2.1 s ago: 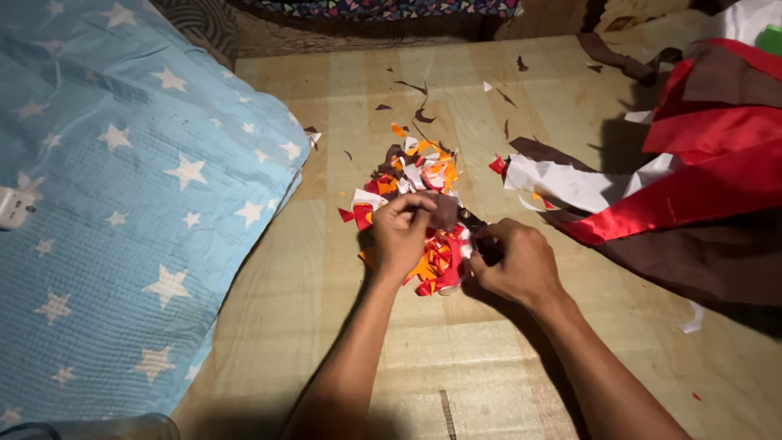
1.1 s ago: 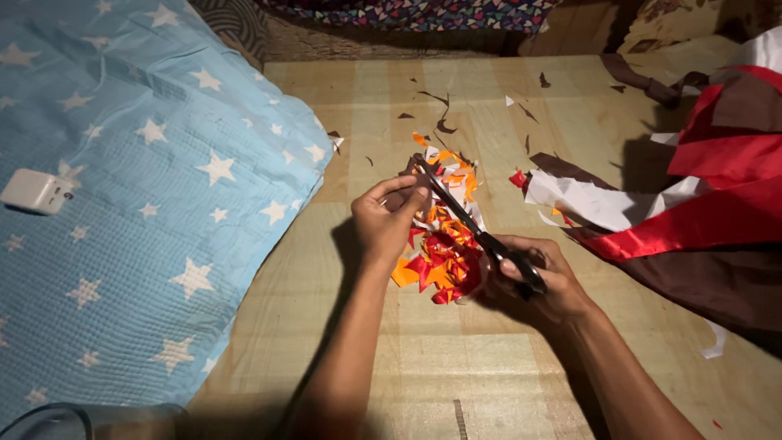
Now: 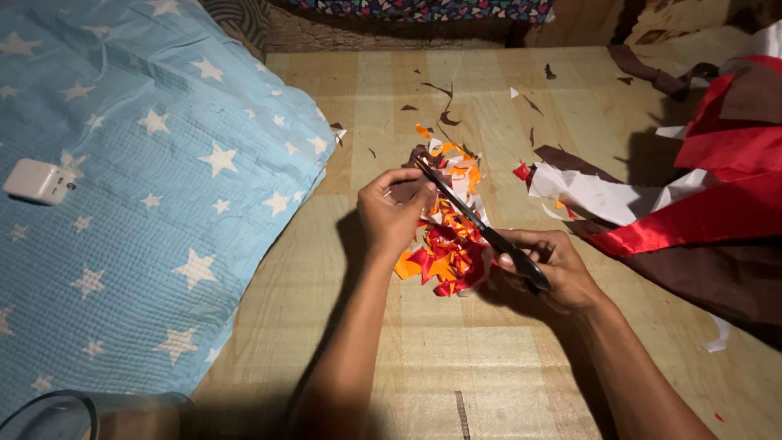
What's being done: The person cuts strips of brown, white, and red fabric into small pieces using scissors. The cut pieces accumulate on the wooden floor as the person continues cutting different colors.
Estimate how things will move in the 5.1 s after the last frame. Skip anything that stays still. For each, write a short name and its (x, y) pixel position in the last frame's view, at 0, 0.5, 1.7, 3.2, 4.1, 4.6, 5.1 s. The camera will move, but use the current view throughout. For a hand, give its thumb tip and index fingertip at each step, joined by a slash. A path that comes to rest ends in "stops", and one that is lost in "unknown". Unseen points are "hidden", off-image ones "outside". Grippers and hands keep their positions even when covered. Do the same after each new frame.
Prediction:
small brown fabric piece: (409, 187) (407, 177) (414, 192) (405, 182) (404, 172) stops
left hand: (430, 186)/(423, 175) (422, 182)/(413, 165) (426, 201)/(427, 182) (422, 179)/(417, 170) (418, 175)/(409, 165) stops

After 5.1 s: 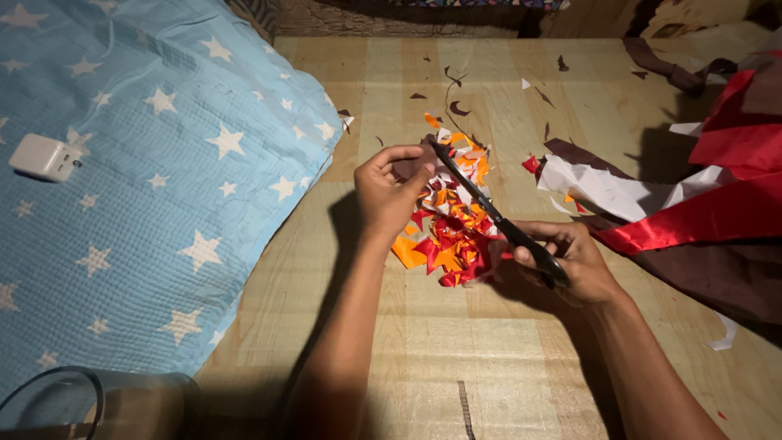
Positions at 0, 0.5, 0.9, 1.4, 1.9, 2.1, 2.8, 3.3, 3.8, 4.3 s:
small brown fabric piece: (415, 160) (415, 165) (411, 166) (413, 157) (430, 159) (434, 168) (430, 169) (422, 169) stops
left hand: (431, 167)/(422, 151) (429, 173)/(401, 140) (421, 162)/(422, 153) (425, 162)/(416, 156) (429, 163)/(431, 161) (433, 166)/(436, 164) (428, 168)/(429, 167) stops
right hand: (517, 254)/(503, 233) (518, 249)/(510, 219) (523, 248)/(513, 221) (521, 253)/(509, 224) (526, 254)/(504, 222) stops

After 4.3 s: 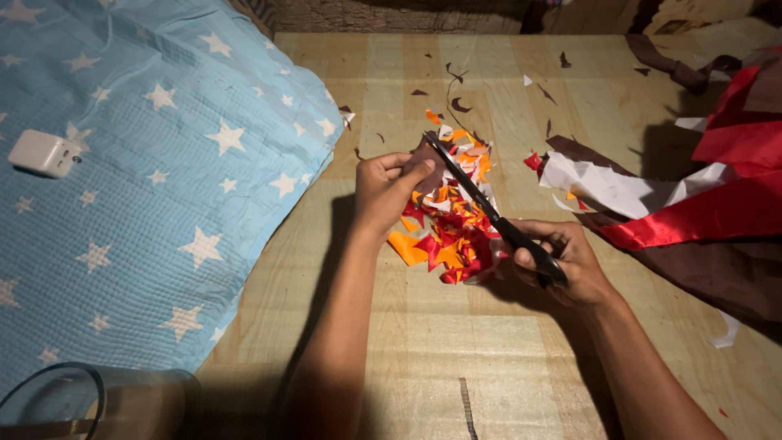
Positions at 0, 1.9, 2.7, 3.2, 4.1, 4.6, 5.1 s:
black-handled scissors: (492, 214) (487, 222) (483, 222) (472, 194) (494, 220) (499, 258) (506, 245)
long brown fabric strip: (765, 89) (765, 89) outside (677, 187) (611, 146) (621, 143) (633, 163)
left hand: (428, 165)/(430, 161) outside outside (561, 210)/(566, 205) (523, 123)/(537, 84) (540, 124)/(536, 104) (531, 127)/(535, 99)
right hand: (518, 255)/(503, 226) (493, 253)/(492, 238) (490, 256)/(491, 238) (496, 246)/(502, 221) (513, 250)/(480, 255) (473, 297)/(458, 293) (489, 281)/(473, 265)

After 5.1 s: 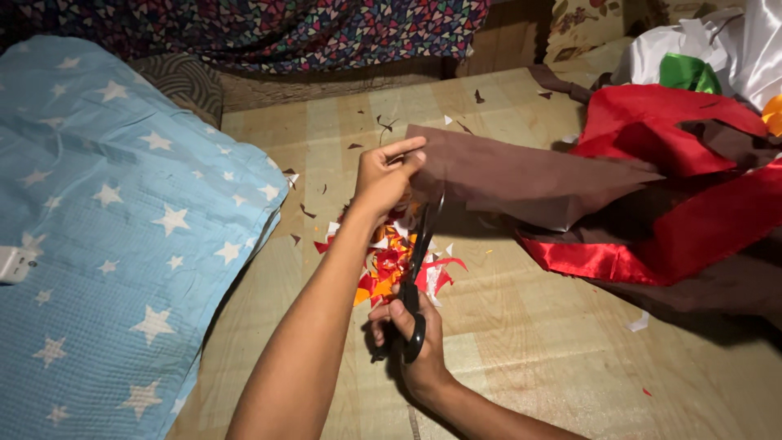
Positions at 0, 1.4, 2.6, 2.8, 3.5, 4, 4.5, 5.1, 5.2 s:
black-handled scissors: (413, 269) (407, 279) (413, 257) (415, 245) (429, 231) stops
long brown fabric strip: (525, 177) (699, 324) (686, 331) stops
long white fabric strip: (520, 204) (520, 204) (495, 159) (493, 157) (496, 165) (495, 168) (493, 164) (491, 154) (490, 157)
left hand: (424, 164)/(424, 141) (646, 295)/(684, 285) (402, 179)/(394, 140) (398, 177)/(382, 134) (403, 171)/(400, 143) (420, 186)/(407, 148) (417, 187)/(400, 145) stops
right hand: (398, 303)/(392, 291) (388, 312)/(376, 331) (394, 289)/(395, 277) (403, 276)/(402, 269) (425, 261)/(417, 256) (422, 258)/(416, 264) stops

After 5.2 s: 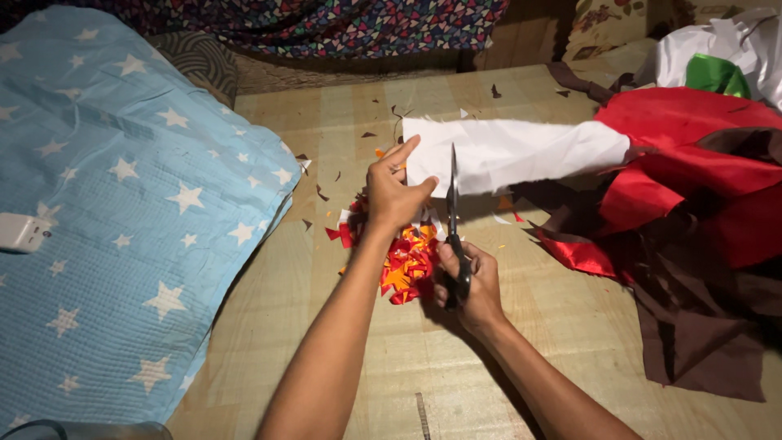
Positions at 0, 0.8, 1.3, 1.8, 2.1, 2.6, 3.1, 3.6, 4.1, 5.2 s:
black-handled scissors: (453, 227) (455, 223) (454, 221) (448, 222) (456, 210) (422, 246) (425, 248) (427, 231) (422, 237) (417, 256)
long white fabric strip: (516, 152) (519, 160) (515, 169) (554, 201) stops
small white fabric piece: hidden hidden hidden (414, 193) (393, 230) (367, 227) (363, 221) (380, 209) (380, 200) (372, 212)
left hand: (436, 180)/(420, 136) (434, 195)/(419, 152) (434, 206)/(419, 165) (417, 214)/(405, 181) (385, 231)/(378, 215) (370, 233)/(355, 207) (366, 224)/(349, 202) (379, 215)/(369, 188) (381, 210)/(368, 180) (372, 235)/(366, 190)
right hand: (441, 248)/(440, 257) (445, 246)/(439, 243) (445, 245)/(440, 245) (433, 255)/(439, 245) (441, 256)/(455, 238) (439, 278)/(434, 275) (440, 275)/(442, 281) (447, 267)/(440, 273) (442, 271)/(434, 273) (450, 285)/(438, 288)

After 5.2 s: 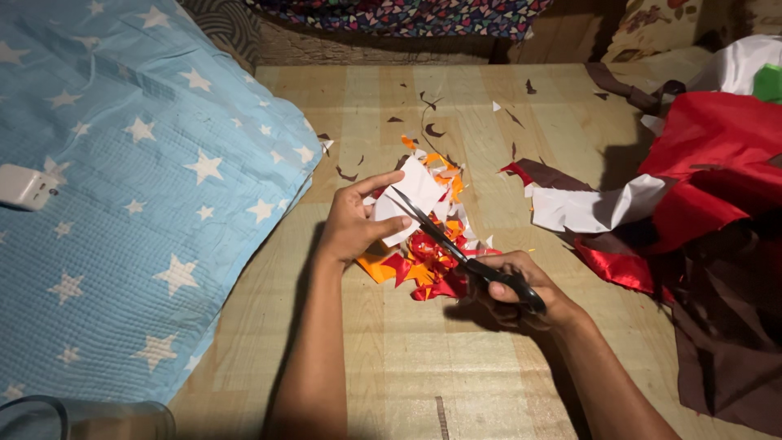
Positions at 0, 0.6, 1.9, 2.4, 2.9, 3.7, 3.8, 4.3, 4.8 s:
black-handled scissors: (457, 253) (457, 253) (457, 257) (512, 208) (509, 210) (482, 224) (476, 226) (465, 227) (464, 228)
small white fabric piece: (408, 200) (408, 204) (398, 199) (430, 242) (402, 211) (417, 183) (413, 181) (419, 186) (421, 186)
left hand: (407, 225)/(404, 177) (406, 232)/(406, 179) (402, 225)/(397, 172) (425, 263)/(433, 223) (415, 220)/(409, 194) (425, 187)/(425, 178) (422, 185)/(420, 174) (430, 189)/(431, 184) (430, 191)/(433, 187)
right hand: (495, 288)/(474, 289) (493, 289)/(472, 290) (486, 299)/(472, 291) (500, 236)/(490, 240) (501, 243)/(485, 235) (514, 255)/(474, 243) (511, 260)/(470, 248) (488, 267)/(470, 267) (483, 266)/(474, 271)

